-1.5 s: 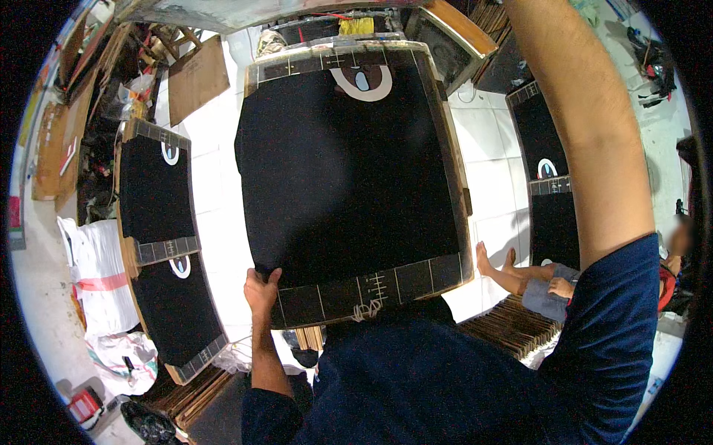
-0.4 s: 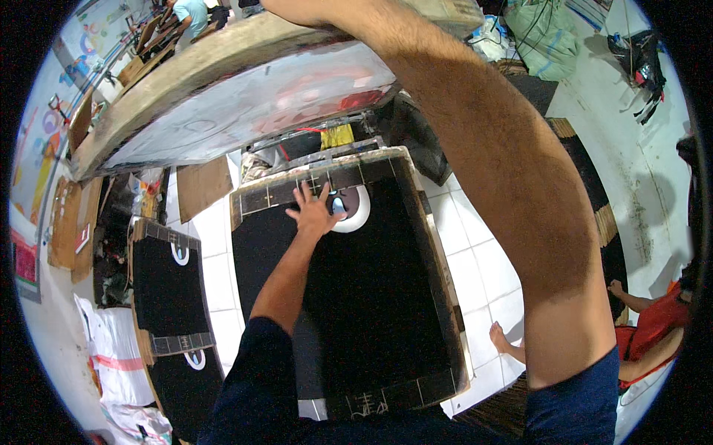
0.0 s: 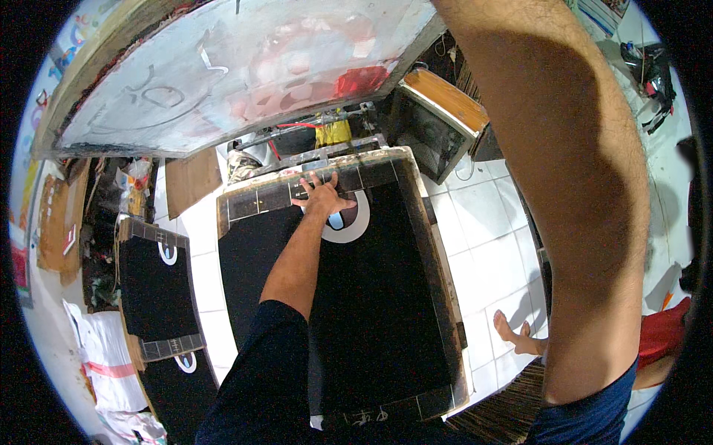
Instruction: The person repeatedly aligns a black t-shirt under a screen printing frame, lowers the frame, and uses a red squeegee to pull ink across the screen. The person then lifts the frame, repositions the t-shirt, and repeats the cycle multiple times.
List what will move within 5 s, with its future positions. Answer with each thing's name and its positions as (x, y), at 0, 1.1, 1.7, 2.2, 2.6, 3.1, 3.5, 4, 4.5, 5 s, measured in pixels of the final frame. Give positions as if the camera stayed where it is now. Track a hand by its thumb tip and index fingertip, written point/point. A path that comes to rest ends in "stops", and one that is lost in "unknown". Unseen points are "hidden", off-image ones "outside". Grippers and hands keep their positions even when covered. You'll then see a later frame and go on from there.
wooden screen printing frame: (239, 72) (222, 122) (328, 261) (325, 264) (325, 264) (325, 264) (323, 262) (318, 263) (317, 263) (304, 163)
squeegee with red ink: hidden hidden (369, 180) (366, 173) (361, 183) (355, 183) (357, 214) (355, 189) (281, 258) (281, 258)
black t-shirt on a board: (340, 295) (340, 303) (356, 371) stops
left hand: (355, 205)/(333, 174) (444, 344)/(448, 320) (266, 347)/(289, 340) (316, 358)/(291, 341) (315, 360)/(292, 341) (316, 360)/(292, 342) (311, 358)/(296, 341) (304, 361)/(293, 346) (307, 361)/(291, 346) (199, 352)/(180, 349)
right hand: outside outside (371, 301)/(376, 275) (377, 174)/(366, 149) (380, 178)/(373, 168) (382, 178)/(374, 167) (396, 205)/(384, 191) (383, 176)/(371, 160) (388, 270)/(384, 249) (350, 162)/(377, 144)

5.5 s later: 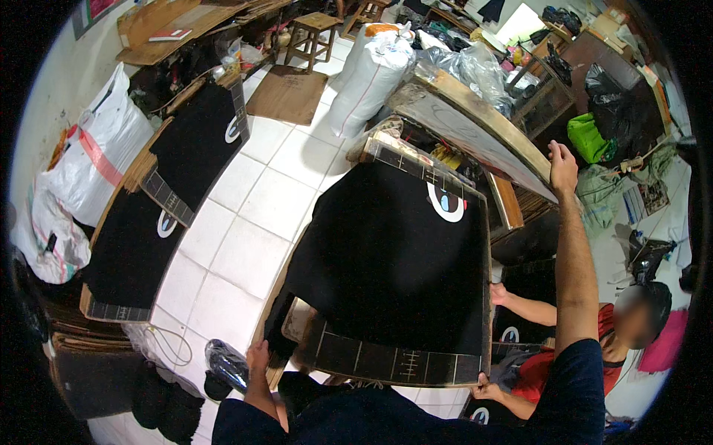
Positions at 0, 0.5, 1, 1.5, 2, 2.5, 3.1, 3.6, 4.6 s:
wooden screen printing frame: (479, 133) (474, 133) (461, 115) (463, 121) (463, 125) (462, 115) (454, 114) (453, 117) (410, 220)
black t-shirt on a board: (276, 323) (268, 257) (143, 223) (301, 260) (388, 272) (387, 269) (390, 270) (389, 271) (390, 310)
left hand: (266, 341)/(262, 340) (225, 285)/(223, 290) unknown
right hand: (552, 141)/(550, 147) (548, 143)/(546, 148) (545, 123)/(544, 122) (543, 134)/(541, 135) (549, 141)/(545, 142) (551, 117)/(550, 128) (551, 115)/(554, 126) (555, 112)/(558, 120) (449, 258)/(457, 249)

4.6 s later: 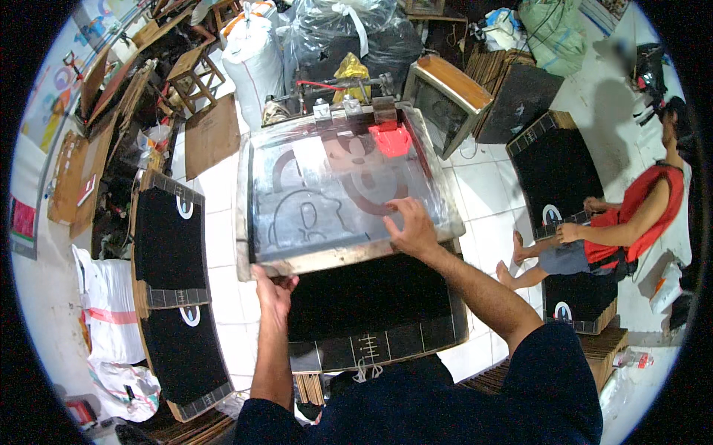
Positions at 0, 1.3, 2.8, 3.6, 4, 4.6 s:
wooden screen printing frame: (343, 189) (344, 199) (335, 194) (360, 60) (369, 40) (328, 54)
black t-shirt on a board: hidden hidden hidden (312, 330) (309, 331) (172, 334)
left hand: (250, 262)/(272, 259) (331, 285)/(304, 267) (325, 276)/(305, 263) (314, 362)/(316, 361) (306, 367)/(305, 365) (129, 381)/(127, 375)
right hand: (385, 217)/(390, 200) (397, 132)/(388, 122) (391, 181)/(391, 158) outside outside outside

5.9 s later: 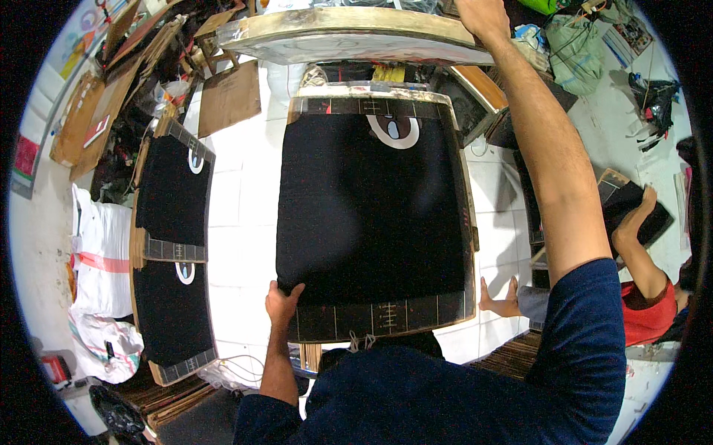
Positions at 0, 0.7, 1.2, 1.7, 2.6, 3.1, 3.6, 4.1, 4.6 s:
wooden screen printing frame: (362, 39) (360, 38) (377, 121) (372, 157) (373, 161) (373, 161) (375, 160) (372, 158) (374, 127)
squeegee with red ink: (435, 76) (435, 76) (435, 76) (435, 76) (433, 96) (432, 111) (429, 112) (418, 92) (446, 73)
black t-shirt on a board: (375, 214) (372, 212) (399, 227) stops
left hand: (303, 286)/(282, 286) (303, 279)/(274, 275) (288, 170)/(299, 153) (362, 237)/(339, 214) (354, 250)/(340, 222) (355, 247)/(341, 221) (351, 235)/(347, 215) (351, 235)/(344, 216) (372, 177)/(342, 141)
right hand: outside outside (442, 107)/(445, 105) (428, 121)/(428, 103) (432, 124)/(421, 115) (433, 133)/(430, 123) (432, 121)/(428, 110) (417, 94)/(418, 79) (448, 132)/(457, 117)

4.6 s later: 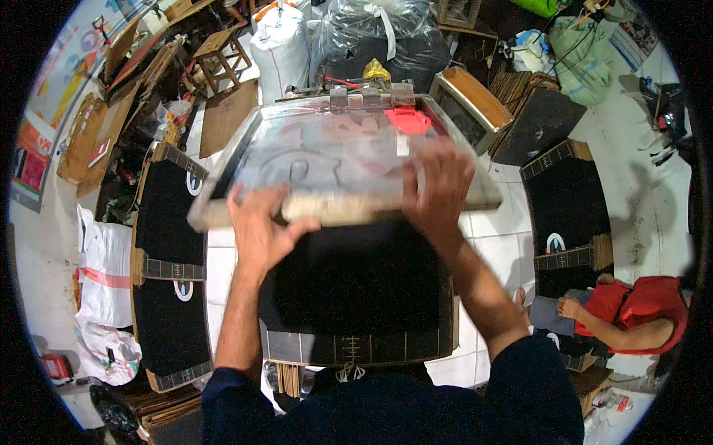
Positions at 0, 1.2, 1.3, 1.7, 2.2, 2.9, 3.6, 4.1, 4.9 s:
wooden screen printing frame: (340, 161) (367, 48) (366, 52) (359, 57) (337, 64) (339, 78) (329, 62) (346, 184) (345, 196)
squeegee with red ink: (403, 98) (403, 98) (403, 98) (403, 98) (403, 98) (403, 98) (403, 98) (403, 98) (401, 120)
black t-shirt on a board: hidden (288, 331) (286, 325) (224, 294) (142, 302) (350, 251) (355, 237) (349, 283) (349, 283)
left hand: (317, 227)/(287, 187) (287, 356)/(281, 356) (284, 356)/(279, 355) (196, 321)/(196, 325) (116, 414)/(121, 413) (272, 317)/(259, 313) (273, 306)/(253, 305) (249, 241)/(269, 238) (333, 276)/(310, 253)
right hand: (408, 169)/(418, 151) outside outside outside (432, 4)/(439, 0) (427, 19)/(434, 13) outside (398, 211)/(401, 197) (412, 125)/(406, 112)

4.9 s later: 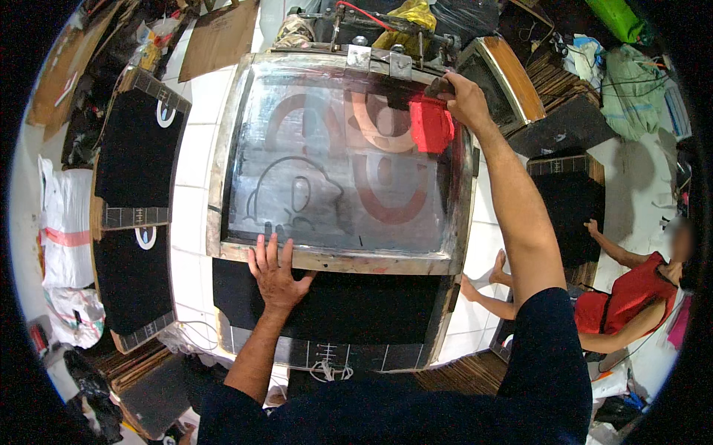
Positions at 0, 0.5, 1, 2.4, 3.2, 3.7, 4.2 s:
wooden screen printing frame: (343, 167) (343, 167) (344, 165) (338, 125) outside outside outside
squeegee with red ink: (438, 89) (440, 103) (435, 140) (464, 100) hidden hidden hidden
left hand: (313, 267)/(289, 240) (315, 269)/(290, 241) (309, 264)/(291, 239) (293, 239)/(223, 161) (251, 321)/(248, 318) (146, 303)/(143, 306) unknown
right hand: (447, 97)/(444, 79) (450, 114)/(448, 94) (450, 154)/(446, 135) (485, 204)/(540, 165) unknown

